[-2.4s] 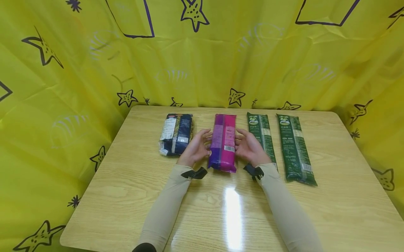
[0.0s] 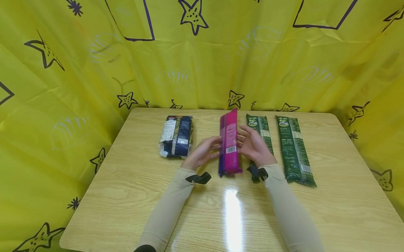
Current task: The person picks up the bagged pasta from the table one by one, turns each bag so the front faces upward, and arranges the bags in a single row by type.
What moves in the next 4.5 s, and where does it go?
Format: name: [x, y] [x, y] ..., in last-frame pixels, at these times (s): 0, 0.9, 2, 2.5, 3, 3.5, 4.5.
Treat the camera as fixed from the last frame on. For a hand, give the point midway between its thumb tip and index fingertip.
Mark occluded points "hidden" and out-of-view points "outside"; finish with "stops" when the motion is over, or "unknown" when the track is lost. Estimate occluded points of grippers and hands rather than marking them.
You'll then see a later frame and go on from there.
pink and purple spaghetti packet: [229, 142] [218, 140] [216, 141] [216, 142] [214, 141] [217, 141] [224, 140]
right hand: [240, 128] [233, 130] [230, 131] [235, 130] [235, 131] [229, 136] [233, 130]

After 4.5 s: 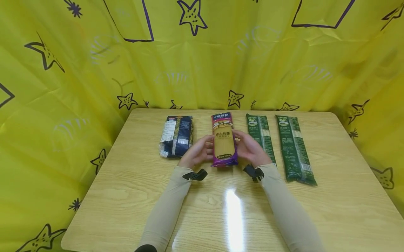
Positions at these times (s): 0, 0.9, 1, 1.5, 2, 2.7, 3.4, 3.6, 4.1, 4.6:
left hand: [218, 137] [217, 135] [217, 135] [219, 136] [219, 137] [212, 130] [169, 119] [161, 122] [165, 131] [166, 134]
right hand: [233, 130] [235, 131] [234, 132] [234, 133] [234, 132] [238, 129] [220, 122] [215, 124] [202, 132] [197, 134]

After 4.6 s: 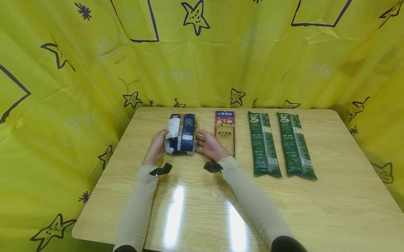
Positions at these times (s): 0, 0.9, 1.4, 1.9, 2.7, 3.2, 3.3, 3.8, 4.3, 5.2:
blue Agnesi short pasta bag: [181, 134] [184, 137] [184, 138] [186, 137] [193, 136] [195, 135] [195, 135] [189, 133] [184, 132] [176, 132]
left hand: [170, 131] [172, 133] [171, 131] [176, 132] [184, 133] [187, 133] [187, 133] [182, 132] [178, 128] [172, 127]
right hand: [200, 131] [201, 133] [200, 134] [201, 132] [209, 130] [212, 128] [212, 127] [200, 124] [194, 124] [192, 126]

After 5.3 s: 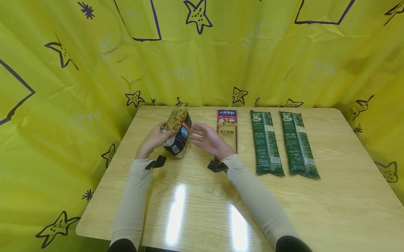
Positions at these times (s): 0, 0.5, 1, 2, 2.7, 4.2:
blue Agnesi short pasta bag: [177, 131] [174, 132] [171, 133] [174, 135] [185, 137] [192, 132]
left hand: [173, 126] [167, 127] [165, 131] [168, 135] [180, 136] [182, 131]
right hand: [196, 125] [202, 128] [203, 131] [202, 133] [201, 135] [208, 134]

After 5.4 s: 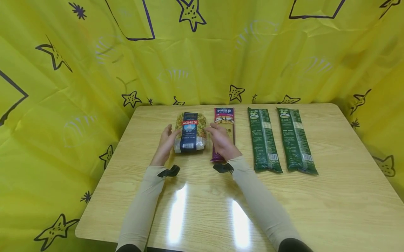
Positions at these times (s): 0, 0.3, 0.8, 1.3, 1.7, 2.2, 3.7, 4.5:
left hand: [177, 126] [184, 119] [204, 111] [234, 116] [246, 123] [254, 133] [261, 138] [260, 137]
right hand: [211, 125] [223, 117] [258, 106] [277, 105] [280, 110] [277, 117] [277, 121] [274, 122]

